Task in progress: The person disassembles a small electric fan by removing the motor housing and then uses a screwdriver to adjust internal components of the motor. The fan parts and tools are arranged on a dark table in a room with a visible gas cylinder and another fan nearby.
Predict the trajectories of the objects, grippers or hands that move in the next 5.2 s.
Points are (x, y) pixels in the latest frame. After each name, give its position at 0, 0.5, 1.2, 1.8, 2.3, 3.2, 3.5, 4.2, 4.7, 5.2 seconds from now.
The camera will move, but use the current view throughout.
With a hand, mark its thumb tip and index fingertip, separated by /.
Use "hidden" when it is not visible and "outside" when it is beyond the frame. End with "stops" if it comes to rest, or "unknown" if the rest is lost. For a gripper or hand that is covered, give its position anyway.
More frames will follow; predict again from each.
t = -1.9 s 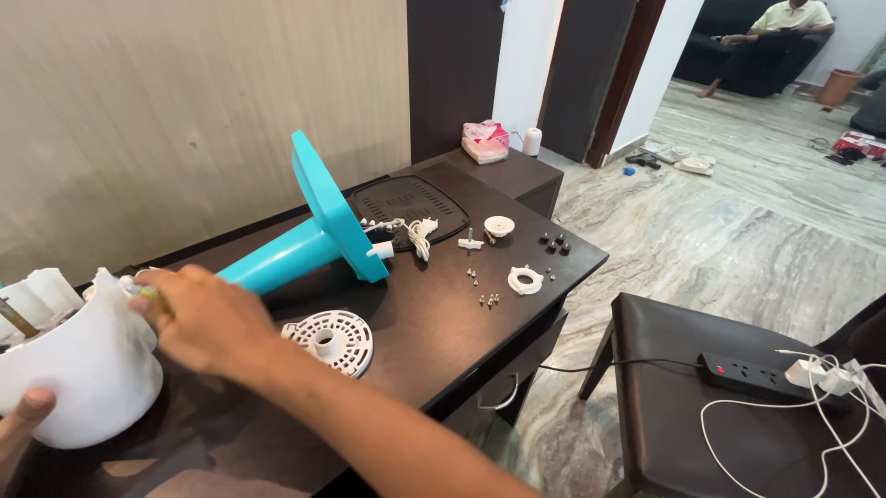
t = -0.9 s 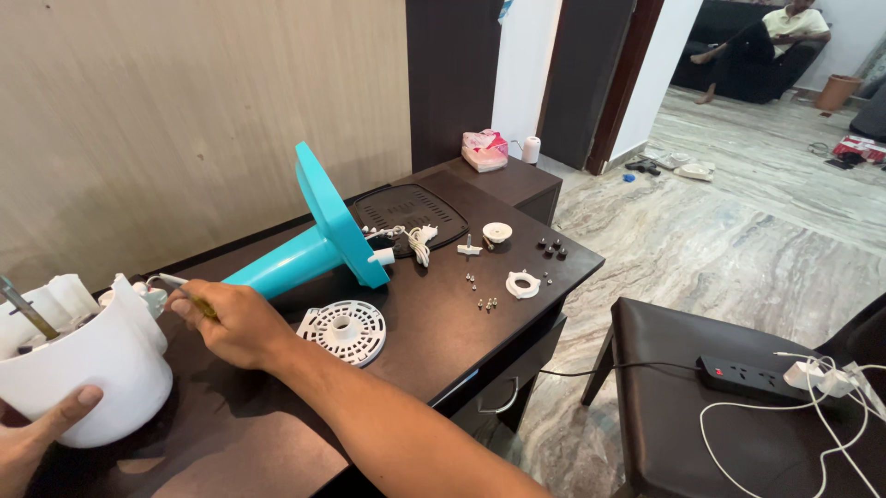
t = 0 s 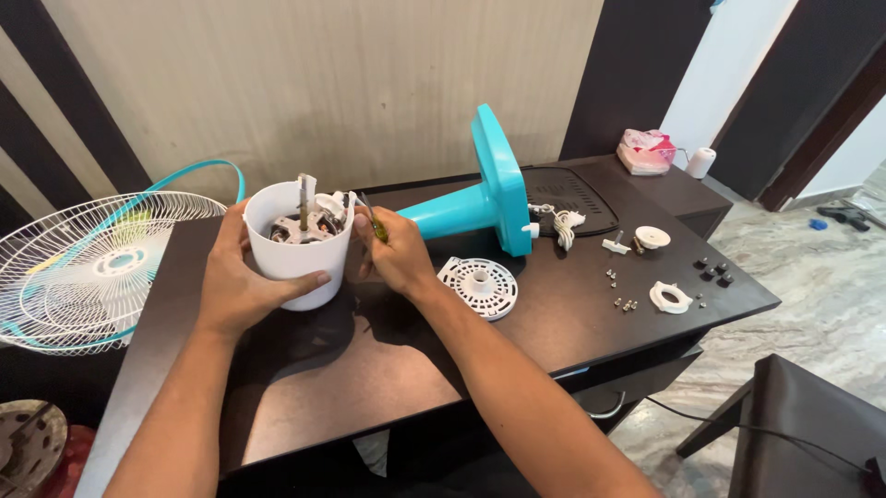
white plastic motor housing: (299, 252) (299, 235) (267, 239) (265, 239) (266, 238) (265, 236) stops
metal fan motor with shaft: (303, 227) (310, 231) (280, 256) (276, 266) (279, 264) (281, 266) (282, 266) (285, 262) (292, 266) (292, 268)
yellow-handled screwdriver: (377, 225) (376, 221) (350, 244) (355, 239) (364, 227) (361, 222) (363, 222) (334, 253) (301, 288) (311, 284)
left hand: (326, 277)/(275, 199) (319, 289)/(274, 199) (263, 278)/(248, 206) (221, 236)/(222, 213) (247, 243)/(228, 207) (266, 248)/(239, 207) (267, 248)/(239, 207) (270, 243)/(243, 206) stops
right hand: (356, 214)/(350, 227) (359, 210)/(343, 224) (325, 248)/(320, 253) (337, 234)/(337, 252) (339, 219)/(337, 239) (340, 227)/(354, 246) (340, 226)/(353, 245) (301, 241)/(323, 270) (282, 298)/(304, 316) (284, 313)/(304, 327)

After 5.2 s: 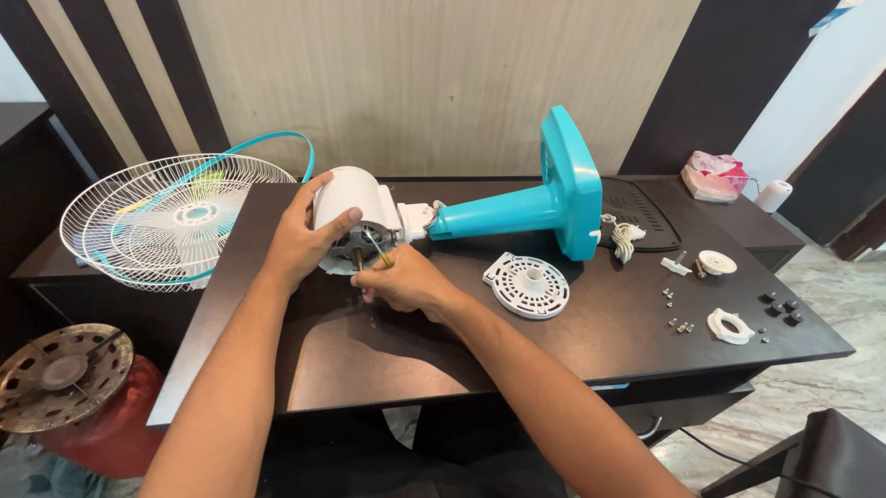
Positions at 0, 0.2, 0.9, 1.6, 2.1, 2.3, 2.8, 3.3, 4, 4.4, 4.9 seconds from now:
white plastic motor housing: (352, 202) (352, 202) (354, 202) (359, 199) (346, 195) (330, 174) (439, 208) (661, 282) (633, 275) stops
metal fan motor with shaft: (361, 242) (361, 245) (362, 249) (356, 266) (359, 272) (359, 272) (359, 272) (359, 272) (359, 269) (357, 269) (343, 255)
yellow-handled screwdriver: (383, 257) (384, 264) (397, 260) (388, 298) (450, 221) (442, 197) (504, 227) (695, 344) (711, 332) (446, 249) (416, 237)
left hand: (357, 213)/(333, 177) (356, 213)/(332, 177) (350, 210)/(329, 179) (339, 190)/(321, 189) (301, 182)/(317, 208) (276, 177)/(301, 187) (357, 218)/(355, 191) (299, 182)/(295, 192) (328, 197)/(347, 218) (327, 195)/(345, 225) (298, 187)/(315, 223)
right hand: (356, 281)/(371, 297) (357, 290)/(371, 308) (372, 286)/(385, 299) (362, 335)/(383, 350) (426, 213)/(406, 251) (425, 176)/(411, 208) (449, 246)/(481, 201) (634, 317)/(700, 297) (664, 283)/(693, 281) (423, 251)/(435, 225) (392, 236)/(396, 230)

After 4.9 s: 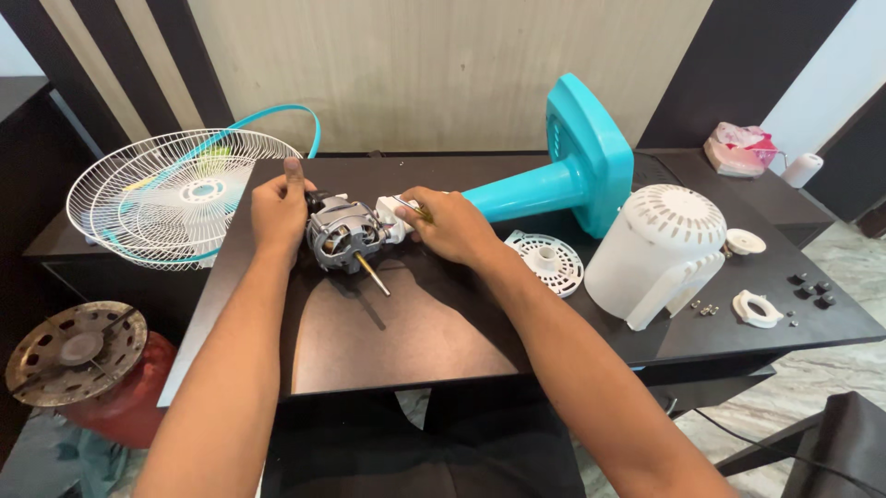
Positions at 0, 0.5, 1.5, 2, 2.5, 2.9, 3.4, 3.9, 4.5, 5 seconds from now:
metal fan motor with shaft: (345, 231) (344, 235) (345, 238) (355, 277) (354, 278) (355, 276) (358, 275) (358, 279) (358, 279) (336, 273)
teal fan base stand: (576, 170) (576, 170) (562, 161) (500, 145) (502, 146) (506, 141) (499, 110) (425, 70) (266, 116) (219, 126)
yellow-handled screwdriver: (421, 212) (436, 219) (485, 191) (462, 206) (454, 212) (446, 199) (436, 182) (425, 164) (351, 186) (338, 298)
left hand: (297, 159)/(315, 197) (300, 165)/(328, 197) (324, 197)/(332, 199) (340, 206)/(324, 234) (356, 206)/(368, 210) (360, 207)/(371, 222) (358, 207)/(369, 220) (347, 188)/(355, 184) (320, 146)/(333, 141) (300, 138)/(298, 138)
right hand: (396, 211)/(399, 205) (409, 219)/(417, 198) (468, 188)/(485, 177) (440, 204)/(440, 184) (417, 212)/(463, 157) (439, 173)/(463, 161) (452, 165)/(464, 141) (408, 150)/(409, 118) (330, 166)/(338, 94) (321, 327)/(333, 246)

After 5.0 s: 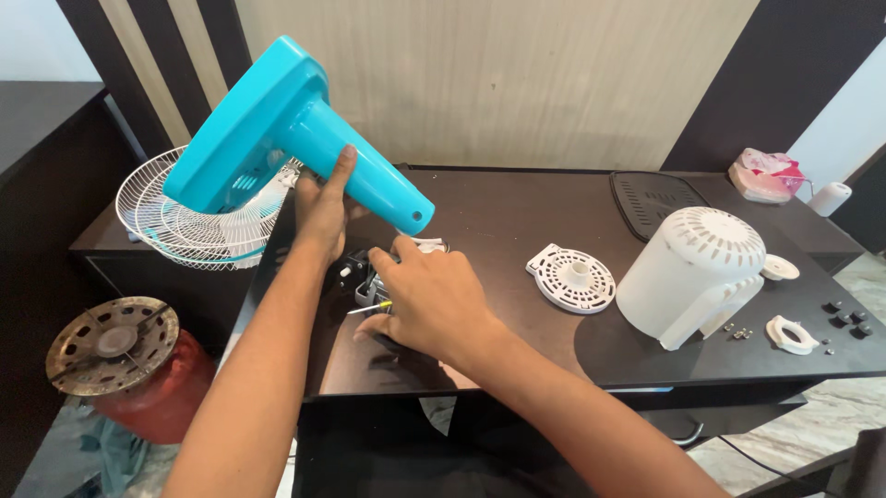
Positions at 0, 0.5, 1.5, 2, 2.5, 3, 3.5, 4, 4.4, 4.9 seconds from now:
metal fan motor with shaft: (377, 281) (459, 292) (507, 287) (507, 285) (507, 285) (502, 282) (495, 286) (438, 305) stops
teal fan base stand: (281, 136) (271, 153) (289, 181) (294, 183) (296, 180) (305, 161) (409, 118) (453, 140) (497, 147) (529, 148)
yellow-handled screwdriver: (381, 306) (499, 279) (563, 283) (572, 282) (577, 262) (577, 256) (549, 246) (495, 270) (493, 273) (498, 279)
left hand: (350, 149)/(345, 149) (346, 158)/(336, 162) (371, 186)/(357, 189) (375, 187)/(358, 191) (375, 185)/(359, 192) (380, 176)/(364, 182) (466, 151)/(442, 152) (474, 173)/(457, 179) (499, 190)/(487, 175) (516, 193)/(509, 172)
right hand: (363, 333)/(378, 255) (508, 294)/(446, 268) (544, 344)/(500, 274) (548, 334)/(508, 262) (530, 287)/(522, 256) (542, 254)/(530, 234) (526, 231)/(531, 273) (476, 250)/(462, 280) (473, 259)/(457, 282) (468, 266)/(462, 282)

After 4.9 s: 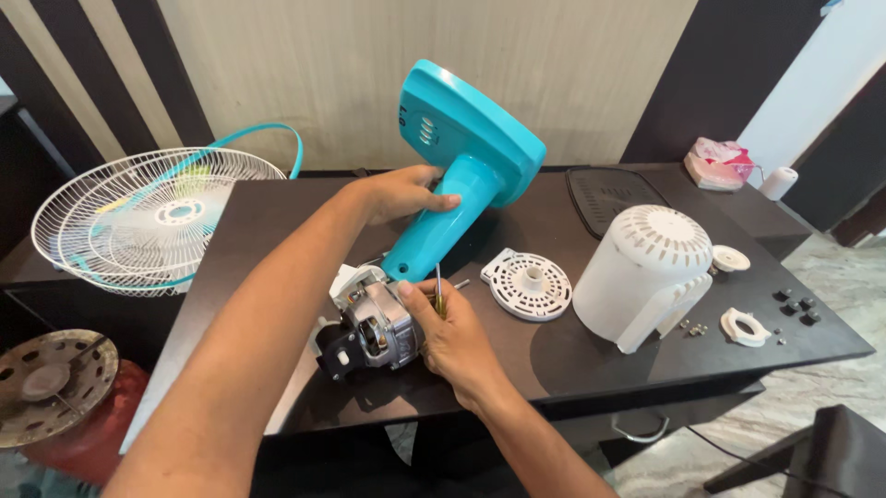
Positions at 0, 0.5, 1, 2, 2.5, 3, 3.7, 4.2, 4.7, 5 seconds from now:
metal fan motor with shaft: (374, 326) (365, 330) (363, 325) (343, 302) (351, 306) (360, 316) (315, 322) (315, 308) (333, 308) (330, 312)
teal fan base stand: (468, 156) (493, 171) (496, 187) (476, 192) stops
yellow-handled screwdriver: (439, 297) (431, 311) (428, 311) (431, 317) (395, 341) (367, 349) (381, 359) stops
left hand: (459, 203)/(454, 179) (468, 200)/(474, 184) (466, 216)/(464, 202) (357, 246)/(365, 255) (341, 229)/(351, 244) (343, 262)/(338, 288) (291, 353)/(289, 335) (303, 332)/(296, 313) (312, 324)/(307, 314) (311, 332)/(310, 314)
right hand: (405, 287)/(402, 303) (393, 295)/(389, 301) (382, 306)/(386, 295) (411, 314)/(420, 273) (385, 353)/(388, 317) (374, 369)/(367, 345) (366, 372)/(365, 347) (363, 358)/(366, 330) (364, 356)/(366, 339) (360, 360)/(364, 342)

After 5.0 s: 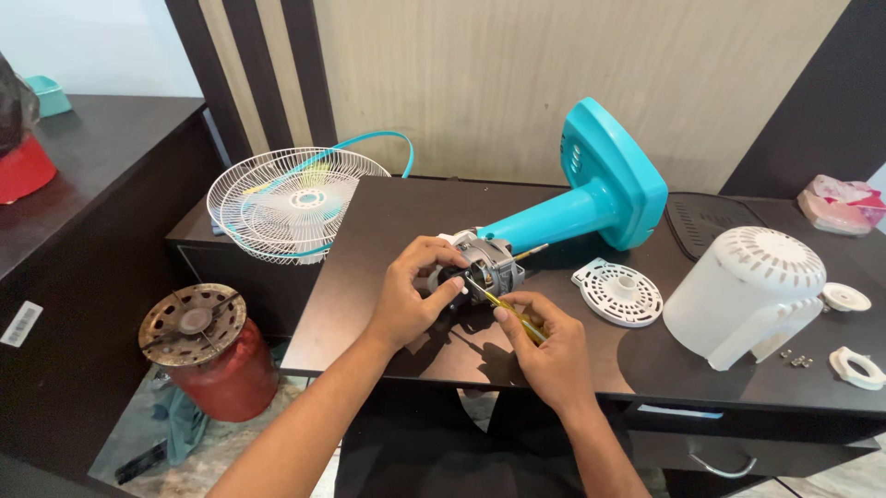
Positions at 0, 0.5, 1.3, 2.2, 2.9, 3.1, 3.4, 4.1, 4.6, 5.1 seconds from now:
right hand: (498, 314)/(500, 302) (508, 297)/(511, 289) (512, 294)/(510, 294) (507, 296)/(508, 291) (504, 297)/(512, 295) (506, 297)/(511, 295) (505, 296)/(512, 294) (496, 303)/(516, 295) (507, 306)/(522, 298) (500, 315)/(516, 296)

